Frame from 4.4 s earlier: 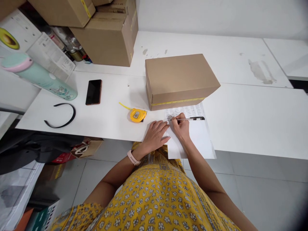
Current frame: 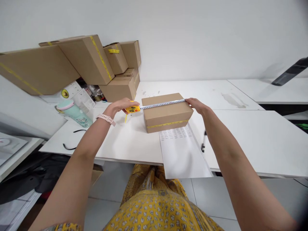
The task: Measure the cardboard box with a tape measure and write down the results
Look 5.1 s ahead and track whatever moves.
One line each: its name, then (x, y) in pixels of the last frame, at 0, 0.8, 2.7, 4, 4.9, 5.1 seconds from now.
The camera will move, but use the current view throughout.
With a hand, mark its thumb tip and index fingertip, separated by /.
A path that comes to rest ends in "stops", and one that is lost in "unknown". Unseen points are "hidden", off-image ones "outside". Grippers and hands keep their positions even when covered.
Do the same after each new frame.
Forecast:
cardboard box with yellow tape: (166, 112) (166, 112) (166, 112) (166, 112) (162, 100) (162, 100)
yellow tape measure: (133, 108) (134, 110) (179, 124) (144, 137) (154, 131) (154, 131)
left hand: (142, 105)/(136, 109) (142, 106)/(137, 111) (179, 112)/(181, 120) (145, 130)/(145, 129) (160, 125)/(162, 126) (159, 124)/(162, 127)

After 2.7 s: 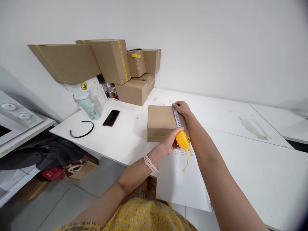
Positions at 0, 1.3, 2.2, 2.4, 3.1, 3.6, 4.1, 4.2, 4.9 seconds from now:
cardboard box with yellow tape: (165, 123) (171, 124) (171, 110) (171, 111) (170, 110) (170, 111) (168, 120) stops
yellow tape measure: (182, 140) (143, 145) (155, 141) (154, 141) (156, 144) (156, 144) (145, 159) (144, 166) (153, 176)
left hand: (185, 127)/(185, 136) (145, 137)/(146, 136) (161, 136)/(164, 138) (161, 135)/(164, 138) (164, 140)/(163, 141) (163, 141)/(163, 141) (149, 155)/(154, 152) (148, 163)/(153, 159) (157, 190)/(157, 157)
right hand: (173, 106)/(175, 108) (201, 121)/(197, 119) (189, 102)/(185, 102) (189, 101)/(185, 100) (184, 103)/(177, 97) (184, 104)/(177, 98) (172, 121)/(175, 113) (172, 127)/(172, 120) (164, 171)/(163, 168)

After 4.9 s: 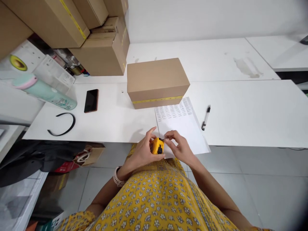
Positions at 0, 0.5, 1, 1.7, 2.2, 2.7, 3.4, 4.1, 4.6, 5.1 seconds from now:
yellow tape measure: (158, 146) (133, 123) (129, 124) stops
black and clear pen: (206, 118) (206, 117) (211, 132) (183, 114) (180, 116) stops
left hand: (165, 156)/(156, 128) (137, 126)/(132, 113) (165, 134)/(164, 128) (169, 134)/(167, 126) stops
right hand: (167, 139)/(166, 136) (204, 114)/(210, 113) (198, 128)/(194, 118) (167, 115)/(169, 116) (166, 117)/(170, 120) (164, 118)/(169, 121) (166, 118)/(170, 120) stops

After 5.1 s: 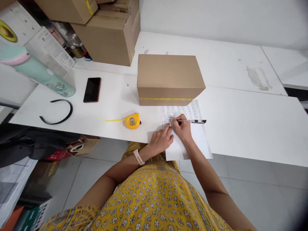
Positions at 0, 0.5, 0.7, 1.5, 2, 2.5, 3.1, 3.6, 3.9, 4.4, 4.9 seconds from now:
yellow tape measure: (132, 121) (132, 121) (132, 121) (132, 121) (132, 121) (135, 121) (161, 123) (117, 63) (118, 64) (120, 63) (136, 92)
black and clear pen: (190, 121) (190, 121) (190, 120) (191, 120) (197, 121) (215, 128) (214, 133) stops
left hand: (171, 136)/(171, 128) (171, 136)/(171, 128) (171, 136)/(171, 127) (171, 136)/(171, 127) (171, 136)/(171, 127) (142, 127)/(137, 116) (168, 132)/(170, 117) (127, 67)/(125, 64) (126, 65)/(124, 63) (127, 65)/(126, 64) (147, 99)/(148, 96)
right hand: (174, 119)/(177, 122) (174, 119)/(177, 122) (174, 119)/(177, 122) (175, 119)/(178, 122) (179, 117)/(182, 121) (222, 124)/(218, 117) (174, 119)/(170, 121) (210, 61)/(210, 68) (192, 68)/(194, 72) (191, 68)/(192, 74) (212, 48)/(206, 58)

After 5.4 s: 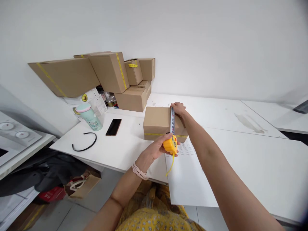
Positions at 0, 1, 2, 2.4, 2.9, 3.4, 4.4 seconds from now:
cardboard box with yellow tape: (163, 123) (163, 123) (173, 125) (172, 126) (171, 125) (166, 137) (161, 117)
yellow tape measure: (170, 144) (147, 145) (168, 170) (175, 178) (176, 177) (160, 177) (169, 184)
left hand: (174, 134)/(177, 140) (155, 144)/(151, 136) (176, 172)/(174, 161) (185, 180)/(180, 169) (186, 181)/(180, 170) (169, 188)/(165, 167) (175, 203)/(167, 161)
right hand: (170, 104)/(171, 108) (194, 106)/(189, 109) (189, 112)/(186, 113) (189, 113)/(180, 109) (189, 114)/(178, 111) (179, 136)/(184, 127) (175, 173)/(174, 178)

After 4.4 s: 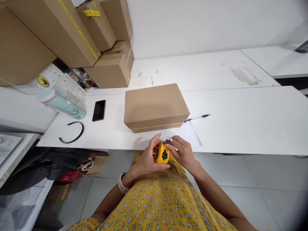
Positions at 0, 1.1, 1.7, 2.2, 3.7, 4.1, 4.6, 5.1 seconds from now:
yellow tape measure: (163, 154) (150, 122) (147, 123) stops
black and clear pen: (198, 118) (198, 118) (199, 120) (167, 111) stops
white paper sheet with writing: (182, 135) (176, 130) (174, 131) stops
left hand: (169, 168)/(159, 134) (150, 128)/(155, 117) (168, 141)/(167, 130) (169, 139)/(167, 128) stops
right hand: (167, 144)/(167, 148) (180, 140)/(178, 138) (203, 118)/(199, 115) (174, 110)/(168, 112) (167, 121)/(171, 122) stops

